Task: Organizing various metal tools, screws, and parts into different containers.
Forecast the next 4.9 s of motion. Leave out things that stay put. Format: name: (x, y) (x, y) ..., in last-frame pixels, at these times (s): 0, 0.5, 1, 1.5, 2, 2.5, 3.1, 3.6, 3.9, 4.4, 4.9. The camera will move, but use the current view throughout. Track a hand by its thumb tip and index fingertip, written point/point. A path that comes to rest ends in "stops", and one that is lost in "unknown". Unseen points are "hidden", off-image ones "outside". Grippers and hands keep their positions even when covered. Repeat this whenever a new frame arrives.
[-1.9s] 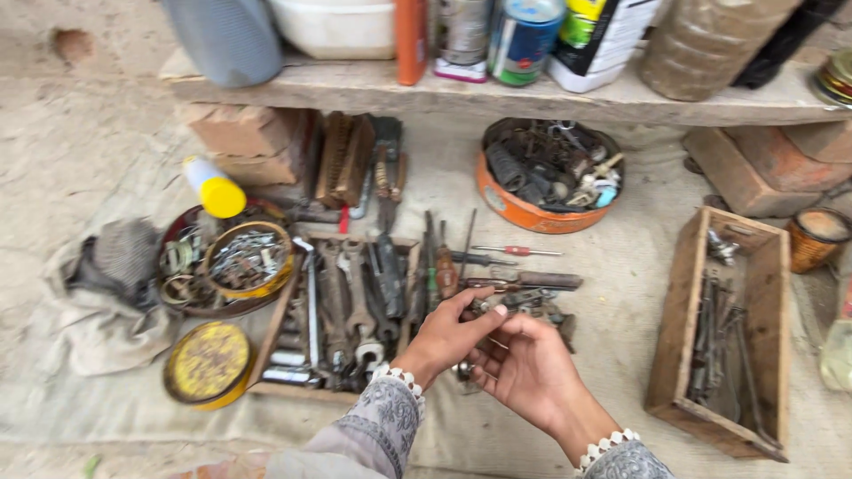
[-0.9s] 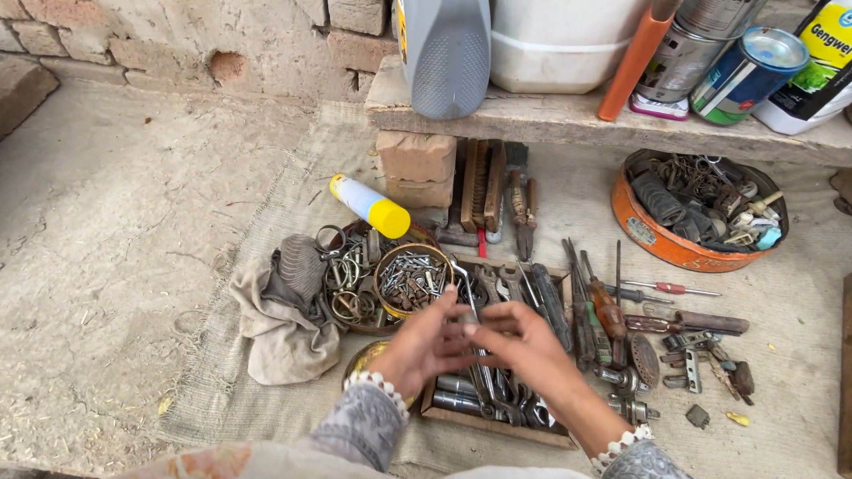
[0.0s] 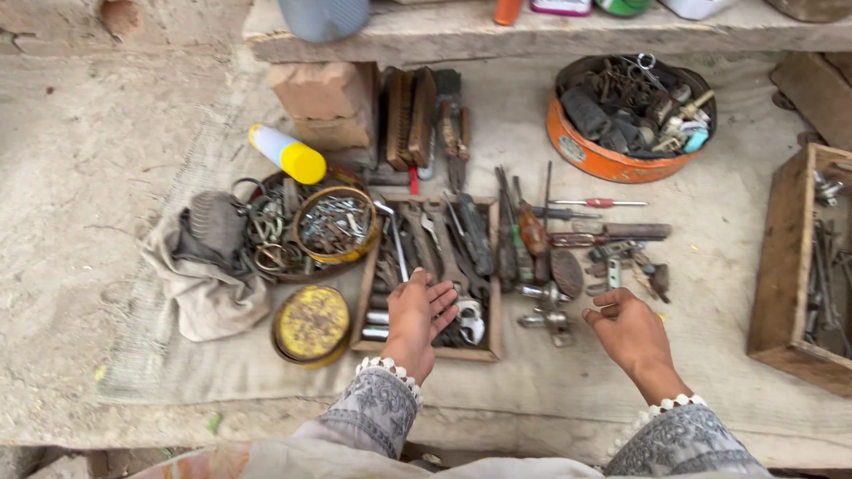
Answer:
metal headlight bulb: (550, 321) (550, 321) (550, 321) (550, 321) (550, 321) (550, 321) (550, 321) (604, 306) (640, 296) (710, 276) (831, 207)
keys on a ring: (658, 278) (644, 284) (768, 299) outside hidden hidden hidden hidden hidden hidden hidden
small dark square piece: (618, 324) (618, 324) (618, 324) (624, 335) (764, 261) outside outside hidden hidden hidden hidden
left hand: (416, 271)/(427, 277) (563, 319)/(558, 321) (587, 351)/(566, 312) (587, 345)/(567, 323) (693, 258)/(679, 259) (803, 289)/(784, 286) (670, 307)/(653, 297) (512, 332)/(516, 304) (532, 337)/(522, 317) (720, 276)/(689, 269) (742, 264)/(770, 232)
right hand: (585, 312)/(596, 305) (619, 303)/(623, 285) (761, 298)/(737, 294) (785, 292)/(780, 275) (779, 310)/(767, 313) (818, 303)/(799, 283) (800, 329)/(779, 311) (591, 336)/(583, 323) (572, 354)/(559, 343) (718, 270)/(680, 279) (788, 211)/(813, 201)

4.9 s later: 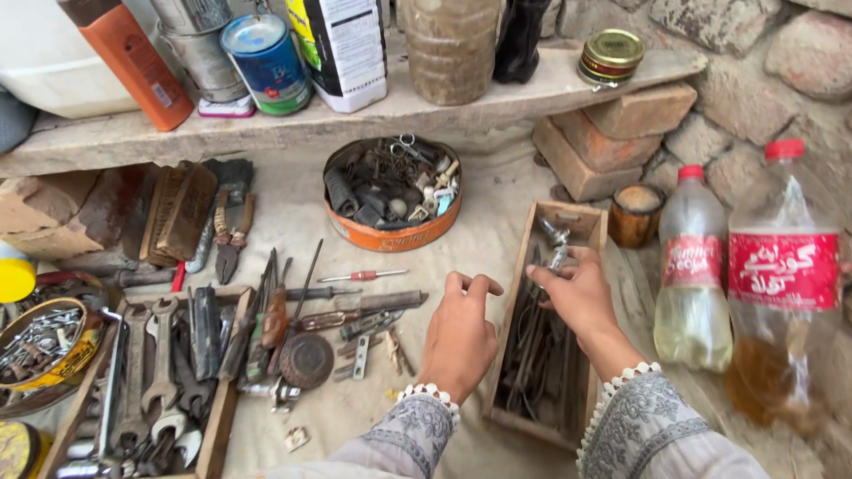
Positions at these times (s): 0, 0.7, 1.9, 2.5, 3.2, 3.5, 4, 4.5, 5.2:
round brown metal disc: (306, 361) hidden (559, 403) (523, 358) (553, 362) hidden hidden hidden hidden
metal headlight bulb: (556, 258) hidden (548, 243) stops
metal headlight bulb: (277, 392) (277, 392) (277, 392) (277, 392) (277, 392) (277, 392) (277, 392) (321, 363) (396, 314)
left hand: (476, 325)/(494, 291) (326, 353)/(309, 330) (546, 388)/(544, 371) (501, 348)/(495, 336) (549, 325)/(531, 314) (564, 383)/(550, 358) (536, 398)/(539, 392) (290, 410)/(280, 385) (410, 327)/(405, 296)
right hand: (533, 264)/(565, 249) (539, 278)/(543, 241) (587, 385)/(572, 361) (543, 375)/(558, 348) (588, 399)/(571, 363) (615, 386)/(601, 357) (572, 387)/(567, 366) (491, 375)/(499, 355) (417, 315)/(421, 303)

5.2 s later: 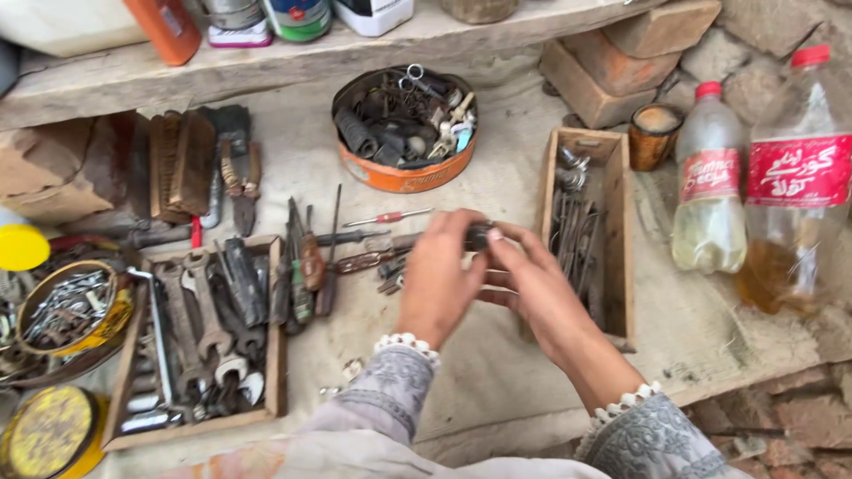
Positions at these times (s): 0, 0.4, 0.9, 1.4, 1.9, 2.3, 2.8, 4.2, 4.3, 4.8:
metal headlight bulb: (478, 237) (612, 185) (605, 189) stops
small square metal clip: (353, 369) (353, 369) (353, 369) (353, 369) (356, 355) (309, 340) hidden hidden hidden hidden
small metal latch piece: (434, 301) (434, 301) (434, 301) (434, 301) (434, 301) (437, 304) (440, 308) (608, 257) (613, 257) (610, 251)
left hand: (482, 253)/(475, 224) (534, 237)/(521, 208) (380, 311)/(372, 299) (340, 357)/(338, 348) (369, 359)/(348, 356) (307, 340)/(318, 341) (327, 356)/(343, 368) (583, 318)/(551, 319) (582, 298)/(553, 301) (595, 263)/(588, 250)
right hand: (493, 239)/(485, 232) (601, 194)/(613, 180) (577, 196)/(618, 183) (503, 286)/(497, 276) (428, 345)/(427, 329) (428, 326)/(428, 290) (433, 314)/(444, 302) (616, 254)/(600, 245) (620, 254)/(606, 246) (616, 244)/(618, 238)

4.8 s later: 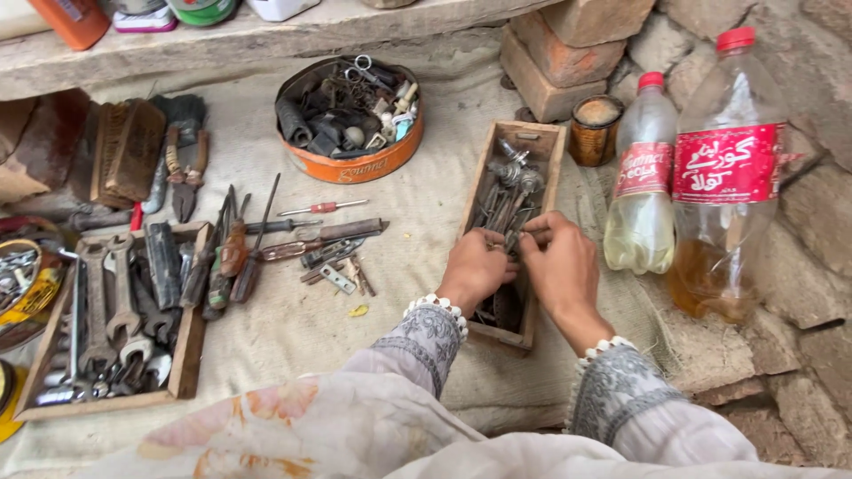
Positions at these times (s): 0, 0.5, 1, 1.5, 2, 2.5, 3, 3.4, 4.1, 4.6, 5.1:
flat metal plate with holes: (337, 279) (337, 279) (336, 282) (349, 273) (495, 227) hidden hidden hidden hidden hidden hidden
dark flat metal tool: (330, 253) (330, 253) (330, 253) (324, 255) (388, 225) (450, 245) (510, 265) stops
rusty metal pin: hidden hidden hidden hidden (302, 271) (302, 271) (302, 271) (302, 271) (319, 270) (323, 293) (327, 319)
pale pointed scrap piece: (353, 270) (353, 270) (353, 270) (353, 270) (353, 270) (353, 270) (353, 270) (360, 277) (401, 275) (389, 305) (373, 313)
left hand: (504, 254)/(506, 241) (451, 238)/(448, 213) (320, 295)/(310, 276) (321, 275)/(308, 261) (377, 230)/(382, 245) (452, 257)/(451, 262) (334, 308)/(326, 300) (337, 291)/(322, 268) (345, 282)/(324, 269) (339, 283)/(328, 281) (327, 300)/(342, 300)
right hand: (524, 235)/(529, 229) (499, 231)/(505, 222) (356, 301)/(361, 286) (365, 293)/(368, 295) (500, 244)/(510, 249) (476, 266)/(486, 252) (372, 278)/(375, 272) (358, 293)/(384, 280) (403, 285)/(398, 293) (392, 318)/(385, 328) (376, 321)/(370, 328)

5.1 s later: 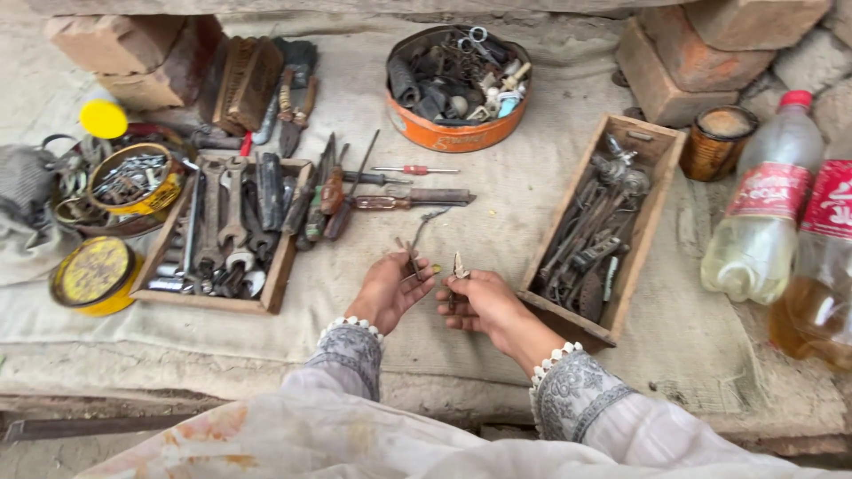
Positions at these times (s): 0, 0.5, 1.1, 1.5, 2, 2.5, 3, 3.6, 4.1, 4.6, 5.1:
round yellow tin lid: (94, 270) (94, 270) (135, 260) (125, 265) (39, 233) (91, 247) (83, 243) (71, 246) (113, 265) (123, 261) (125, 259)
rusty metal pin: (414, 263) (273, 235) hidden hidden hidden hidden hidden hidden hidden hidden hidden
short rusty metal pin: hidden (374, 256) (374, 256) (374, 256) (374, 256) (386, 249) (396, 243) (188, 243) hidden hidden hidden
thin rusty metal rod: (418, 234) (450, 241) (468, 237) (482, 237) hidden hidden hidden hidden hidden hidden hidden
pale pointed scrap piece: (458, 266) (417, 260) (368, 253) (368, 253) (368, 253) (368, 253) (368, 253) (368, 253) (368, 253) (379, 252) (379, 247)
left hand: (402, 253)/(414, 256) (323, 238)/(318, 230) (181, 260)/(161, 267) (190, 253)/(186, 264) (105, 232)/(97, 248) (159, 250)/(146, 251) (134, 248)/(124, 253) (133, 252)/(123, 257) (180, 283)/(170, 278) (177, 292)/(171, 280) (164, 286)/(167, 279)
right hand: (449, 279)/(441, 285) (394, 269)/(411, 259) (439, 255)/(452, 259) (450, 252)/(454, 263) (197, 256)/(211, 258) (294, 219)/(302, 217) (388, 253)/(393, 261) (179, 229)/(188, 237) (426, 270)/(438, 274) (433, 270)/(443, 278) (424, 270)/(445, 275)

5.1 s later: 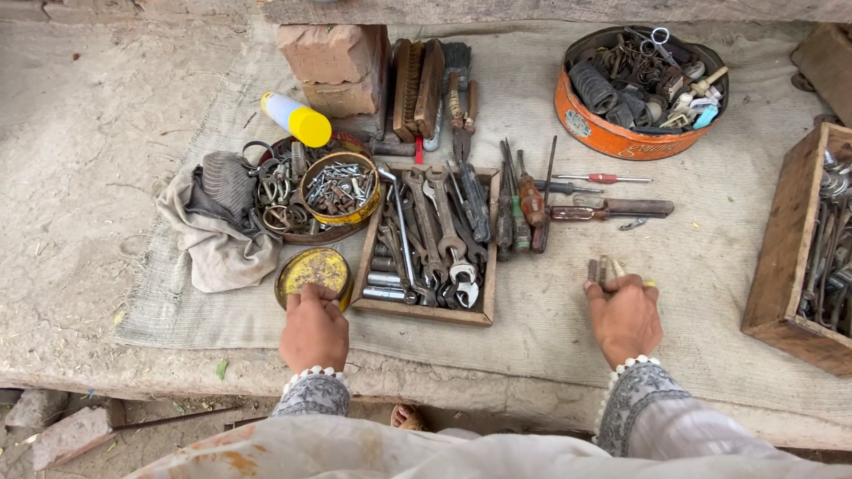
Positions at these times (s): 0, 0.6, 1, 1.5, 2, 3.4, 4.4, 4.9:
round yellow tin lid: (314, 278) (316, 273) (282, 250) (278, 260) (302, 272) (277, 286) stops
pale pointed scrap piece: (616, 269) (616, 269) (616, 269) (616, 269) hidden outside (808, 236) (808, 236)
thick rusty metal pin: (603, 270) (603, 270) (589, 267) (341, 248) hidden hidden hidden hidden
long rusty metal pin: (592, 271) (592, 271) (592, 271) (592, 271) hidden (771, 236) hidden hidden
tool with thick brown handle: (630, 206) (630, 206) (630, 206) (630, 206) (630, 206) (630, 206) (591, 204) (620, 224)
screwdriver with translucent reddish handle: (572, 213) (572, 213) (572, 213) (572, 213) (572, 213) (572, 213) (535, 207) (572, 230)
left hand: (329, 304)/(328, 297) (336, 295)/(328, 285) (296, 277)/(282, 272) (291, 283)/(279, 278) (337, 285)/(324, 279) (662, 256)/(644, 255) (566, 226)/(554, 207) (547, 242)/(547, 220)
right hand: (588, 288)/(608, 293) (586, 287)/(606, 286) (590, 278)/(601, 287) (362, 249)/(369, 244) (601, 261)/(606, 259) (823, 257)/(822, 255) (612, 219)/(614, 199) (641, 247)/(645, 237)

